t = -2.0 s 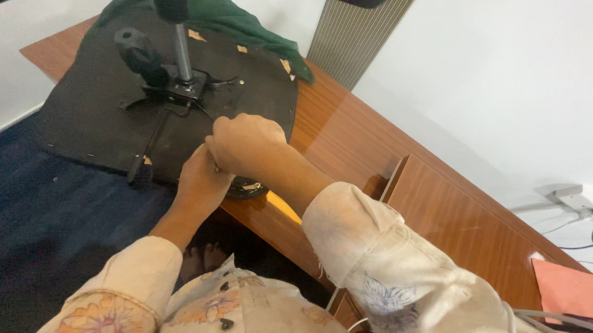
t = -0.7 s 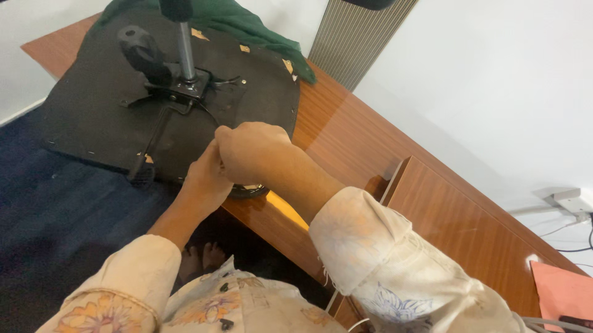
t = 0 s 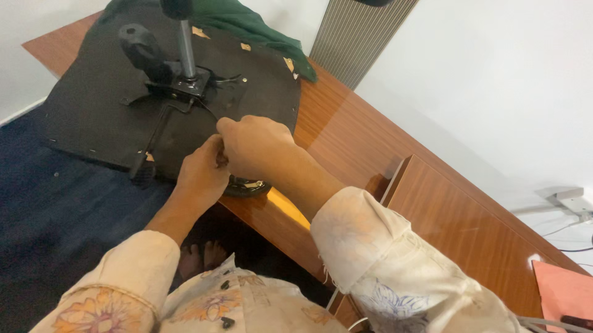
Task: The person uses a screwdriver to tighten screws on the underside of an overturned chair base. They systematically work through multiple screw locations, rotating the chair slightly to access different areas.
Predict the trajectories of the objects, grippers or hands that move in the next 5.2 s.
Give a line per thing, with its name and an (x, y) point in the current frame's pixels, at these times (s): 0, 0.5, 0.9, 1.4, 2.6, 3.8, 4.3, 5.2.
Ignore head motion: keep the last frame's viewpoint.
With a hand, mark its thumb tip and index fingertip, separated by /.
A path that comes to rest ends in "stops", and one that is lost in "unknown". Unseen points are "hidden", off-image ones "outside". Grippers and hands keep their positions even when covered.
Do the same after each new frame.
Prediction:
left hand: (230, 158)/(229, 146) (238, 158)/(233, 143) (232, 158)/(233, 149) (232, 161)/(225, 151) (233, 166)/(230, 156) (228, 158)/(230, 149) (235, 161)/(233, 153) (233, 167)/(228, 163)
right hand: (233, 164)/(232, 143) (231, 164)/(229, 140) (226, 163)/(232, 141) (220, 166)/(211, 143) (222, 158)/(219, 146) (227, 168)/(224, 143) (229, 169)/(227, 145) (217, 155)/(228, 140)

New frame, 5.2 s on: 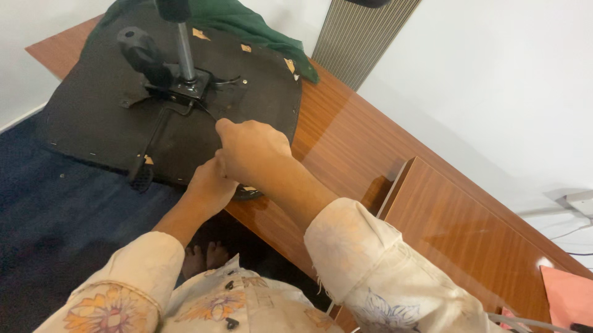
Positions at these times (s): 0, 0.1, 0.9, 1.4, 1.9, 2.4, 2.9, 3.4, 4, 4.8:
left hand: (236, 169)/(232, 165) (235, 170)/(230, 168) (235, 170)/(237, 159) (231, 174)/(226, 175) (235, 171)/(232, 165) (233, 167)/(234, 165) (232, 166)/(235, 158) stops
right hand: (221, 158)/(231, 142) (220, 157)/(233, 145) (226, 170)/(218, 153) (210, 161)/(225, 141) (223, 162)/(216, 142) (230, 166)/(220, 151) (230, 168)/(226, 142) (232, 165)/(229, 140) (227, 167)/(228, 147) (229, 161)/(220, 146)

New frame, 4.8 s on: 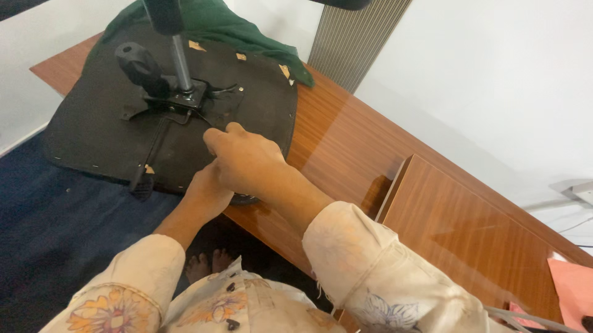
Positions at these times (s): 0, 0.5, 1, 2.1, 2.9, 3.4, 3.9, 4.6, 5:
left hand: (234, 175)/(232, 165) (231, 172)/(228, 168) (228, 174)/(225, 165) (243, 158)/(244, 144) (242, 161)/(239, 146) (247, 161)/(238, 143) (244, 158)/(240, 142) (245, 158)/(241, 138) (247, 161)/(240, 143)
right hand: (226, 166)/(216, 152) (226, 169)/(215, 152) (221, 167)/(217, 154) (243, 161)/(251, 142) (236, 159)/(244, 142) (242, 169)/(240, 141) (240, 168)/(237, 141) (242, 165)/(241, 141) (234, 152)/(244, 139)

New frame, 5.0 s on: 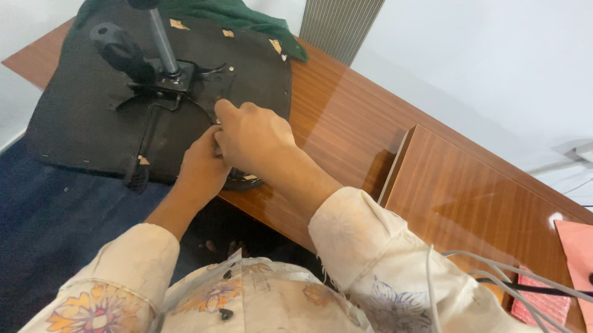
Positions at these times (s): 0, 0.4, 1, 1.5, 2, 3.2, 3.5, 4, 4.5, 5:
left hand: (237, 148)/(229, 129) (239, 151)/(236, 128) (235, 151)/(233, 139) (231, 151)/(227, 141) (232, 150)/(230, 137) (230, 150)/(223, 140) (232, 151)/(229, 138) (230, 155)/(227, 147) (229, 148)/(227, 132) (228, 150)/(225, 139)
right hand: (221, 140)/(231, 125) (230, 155)/(225, 128) (224, 162)/(215, 129) (220, 156)/(216, 132) (222, 157)/(224, 132) (218, 150)/(208, 135) (216, 156)/(203, 134) (221, 158)/(210, 140) (220, 154)/(213, 132) (214, 149)/(212, 129)

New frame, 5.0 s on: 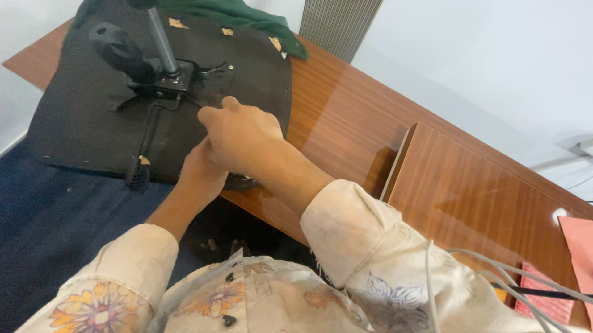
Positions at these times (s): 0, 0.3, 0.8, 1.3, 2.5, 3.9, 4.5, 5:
left hand: (229, 151)/(227, 139) (227, 158)/(221, 150) (227, 159)/(223, 154) (227, 160)/(223, 153) (230, 157)/(223, 151) (228, 156)/(226, 146) (234, 161)/(227, 145) (223, 182)/(222, 169)
right hand: (216, 149)/(213, 130) (211, 148)/(220, 131) (206, 142)/(208, 127) (214, 157)/(202, 131) (217, 156)/(207, 135) (215, 160)/(203, 137) (215, 158)/(213, 132) (227, 137)/(222, 120)

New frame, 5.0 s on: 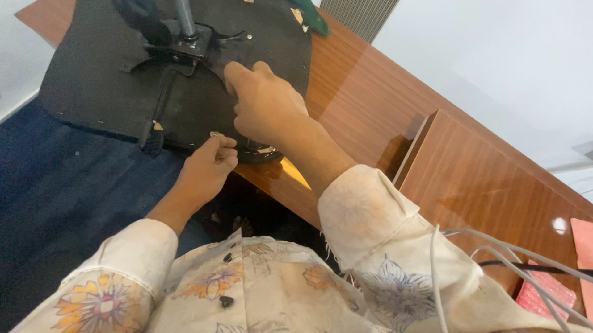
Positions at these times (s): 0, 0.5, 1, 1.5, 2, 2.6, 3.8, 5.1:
screwdriver: (234, 104) (231, 127) (226, 126) (225, 128) (224, 129) (233, 129) hidden (232, 121)
left hand: (233, 158)/(233, 145) (251, 135)/(240, 119) (244, 126)/(239, 109) (242, 131)/(238, 120) (243, 132)/(237, 127) (245, 131)/(243, 124) (242, 128)/(238, 119) (244, 125)/(241, 110)
right hand: (242, 111)/(239, 92) (237, 114)/(247, 99) (231, 128)/(232, 101) (231, 131)/(224, 107) (237, 140)/(222, 117) (239, 138)/(234, 112) (234, 133)/(222, 107) (244, 129)/(240, 103)

